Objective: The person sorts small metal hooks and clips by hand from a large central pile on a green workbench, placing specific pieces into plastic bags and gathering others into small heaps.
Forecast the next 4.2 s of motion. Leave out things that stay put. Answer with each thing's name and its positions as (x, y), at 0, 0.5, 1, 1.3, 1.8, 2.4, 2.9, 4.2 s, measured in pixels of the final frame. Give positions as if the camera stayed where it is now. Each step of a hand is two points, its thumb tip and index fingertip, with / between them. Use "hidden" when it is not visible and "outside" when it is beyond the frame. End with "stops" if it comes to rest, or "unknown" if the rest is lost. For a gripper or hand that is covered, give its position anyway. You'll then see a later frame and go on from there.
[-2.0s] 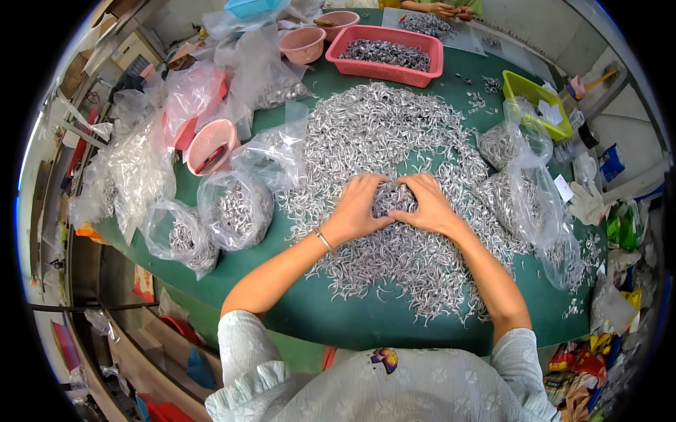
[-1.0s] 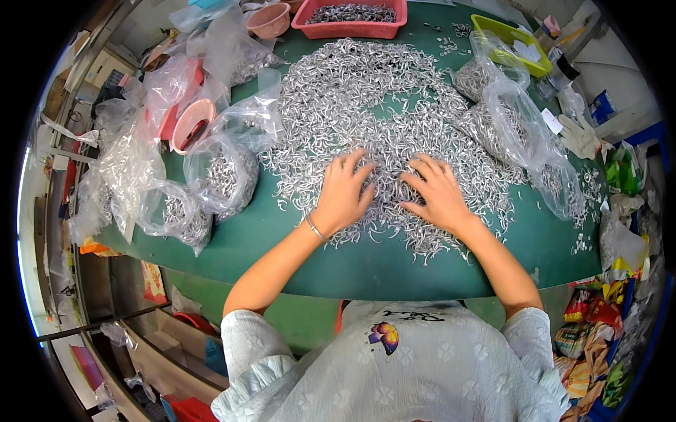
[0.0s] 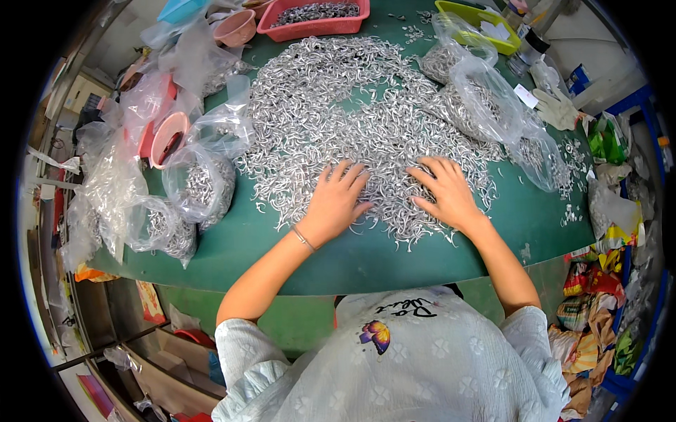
bunch of small metal clips: hidden hidden hidden (489, 195) (499, 203) (490, 199) (508, 205) (484, 194)
left hand: (369, 205)/(368, 174) (331, 236)/(344, 225) (357, 231)/(364, 212) (349, 241)/(364, 231) (352, 190)/(359, 179) (378, 186)/(390, 172) (460, 181)/(460, 174) (468, 176)/(469, 172)
right hand: (416, 199)/(413, 171) (471, 214)/(472, 208) (448, 209)/(451, 189) (491, 196)/(491, 193) (513, 193)/(512, 188) (493, 204)/(496, 199) (513, 197)/(511, 193) (491, 182)/(487, 184)

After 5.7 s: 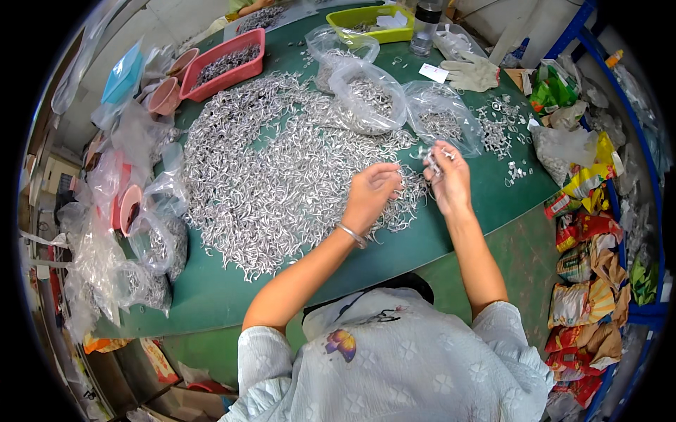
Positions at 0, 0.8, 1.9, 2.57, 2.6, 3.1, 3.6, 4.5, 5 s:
large pile of curved metal hooks: (290, 171) (290, 171) (288, 183) (286, 182) (275, 166) (280, 178) (284, 179) (284, 175) (280, 173)
small silver clip: hidden hidden hidden hidden hidden hidden hidden (311, 132) (322, 143)
left hand: (398, 179)/(399, 170) (234, 150)/(223, 140) (225, 120)/(213, 116) (238, 143)/(222, 121) (239, 144)/(223, 122) (244, 177)/(241, 158) (244, 148)/(239, 140) (264, 176)/(259, 151) (244, 194)/(243, 174)
right hand: (439, 148)/(438, 141) (361, 141)/(371, 104) (225, 108)/(239, 97) (235, 125)/(244, 112) (237, 127)/(245, 113) (272, 154)/(271, 143) (263, 147)/(263, 130) (309, 140)/(305, 127) (328, 143)/(318, 133)

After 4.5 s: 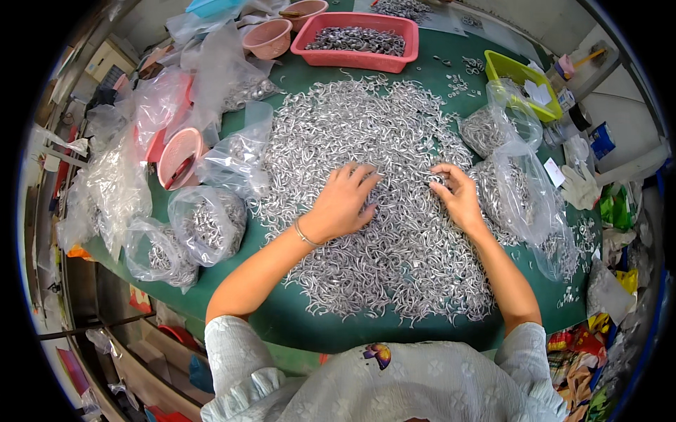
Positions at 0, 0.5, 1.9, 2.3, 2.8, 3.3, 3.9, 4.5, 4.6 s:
large pile of curved metal hooks: (375, 198) (376, 198) (397, 206) (397, 206) (397, 206) (376, 199) (373, 203) stops
small silver clip: (436, 180) (449, 205) (574, 271) (575, 264) hidden hidden hidden hidden hidden
left hand: (370, 206)/(379, 177) (339, 214)/(349, 194) (364, 231)/(370, 217) (355, 235)/(362, 221) (334, 207)/(334, 182) (354, 207)/(352, 178) (292, 214)/(295, 197) (291, 224)/(301, 207) (289, 226)/(299, 211)
right hand: (430, 187)/(432, 170) (453, 207)/(451, 194) (572, 268)/(574, 268) (575, 260)/(577, 264) (582, 259)/(583, 250) (380, 198)/(382, 162) (444, 217)/(445, 209) (443, 206)/(443, 195) (455, 206)/(457, 194)

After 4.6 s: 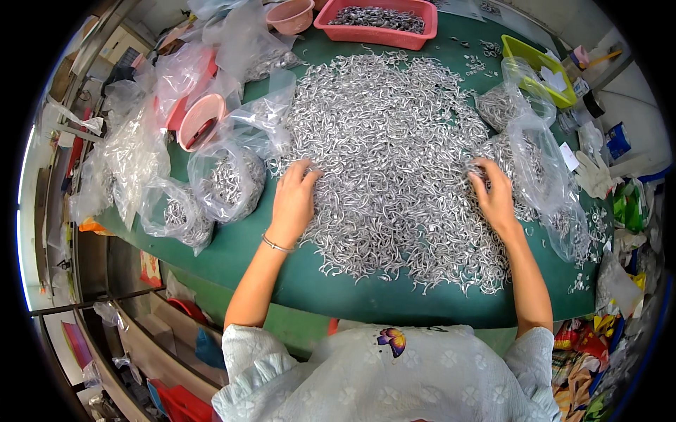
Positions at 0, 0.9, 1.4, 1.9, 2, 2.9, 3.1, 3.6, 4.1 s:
bunch of small metal clips: hidden (482, 174) (452, 133) (400, 100) (399, 102) (414, 128) (405, 135) (412, 150) (444, 137)
left hand: (308, 187)/(318, 172) (287, 211)/(294, 198) (292, 218)/(287, 198) (296, 215)/(291, 199) (309, 199)/(306, 180) (335, 125)/(332, 107) (329, 134)/(330, 116) (346, 139)/(348, 121) (355, 124)/(352, 119)
right hand: (471, 175)/(473, 164) (480, 173)/(479, 167) (448, 130)/(446, 132) (398, 101)/(400, 98) (399, 105)/(400, 102) (423, 133)/(409, 123) (410, 134)/(402, 127) (407, 147)/(415, 142) (439, 111)/(439, 121)

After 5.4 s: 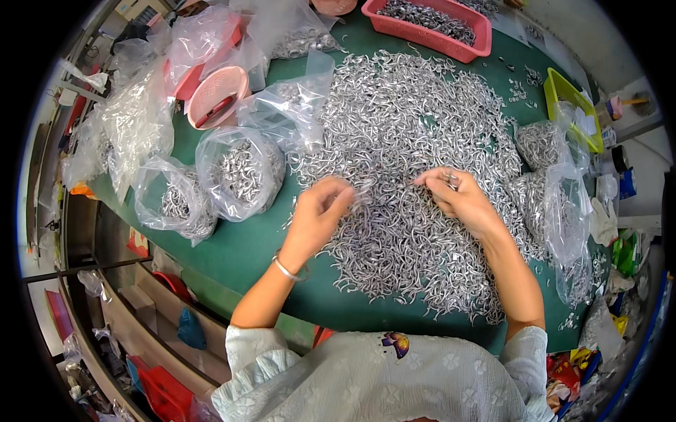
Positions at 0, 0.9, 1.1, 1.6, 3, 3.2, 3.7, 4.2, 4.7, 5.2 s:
bunch of small metal clips: (450, 180) (390, 90) (417, 97) (467, 167) (384, 93) (384, 92) (507, 192) (582, 304) hidden hidden
small cluster of silver clasps: (354, 193) (346, 201) (349, 207) (319, 235) (272, 256) (274, 256) (272, 253) (265, 241) (255, 249) (267, 248)
left hand: (351, 193)/(354, 198) (336, 198)/(342, 200) (335, 208)/(338, 209) (306, 233)/(308, 225) (269, 261)/(266, 253) (272, 260)/(269, 252) (270, 258)/(266, 249) (259, 246)/(257, 236) (253, 252)/(250, 241) (265, 253)/(263, 242)
right hand: (424, 177)/(415, 181) (387, 94)/(396, 89) (410, 99)/(413, 96) (458, 164)/(450, 163) (378, 94)/(389, 91) (378, 95)/(389, 91) (499, 190)/(505, 185) (584, 297)/(578, 299) (599, 279)/(594, 269) (573, 264)/(580, 254)

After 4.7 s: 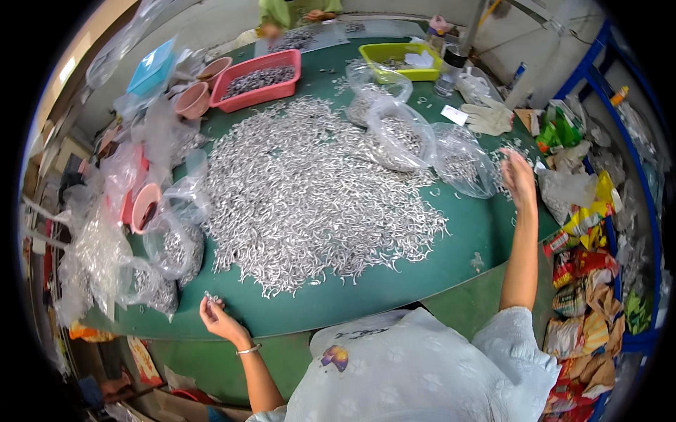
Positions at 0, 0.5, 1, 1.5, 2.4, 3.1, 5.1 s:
small cluster of silver clasps: (212, 300) (219, 295) (225, 296) (227, 302) stops
few small metal pieces: hidden hidden hidden (343, 100) (332, 100) (296, 113) (328, 100)
left hand: (211, 302)/(207, 295) (219, 299)/(215, 292) (224, 301)/(219, 294) (227, 307)/(221, 301) stops
right hand: (511, 154)/(501, 153) (473, 165)/(472, 152) (314, 116)/(319, 108) (341, 107)/(338, 106) (328, 93)/(327, 95) (292, 121)/(293, 118) (331, 105)/(328, 100)

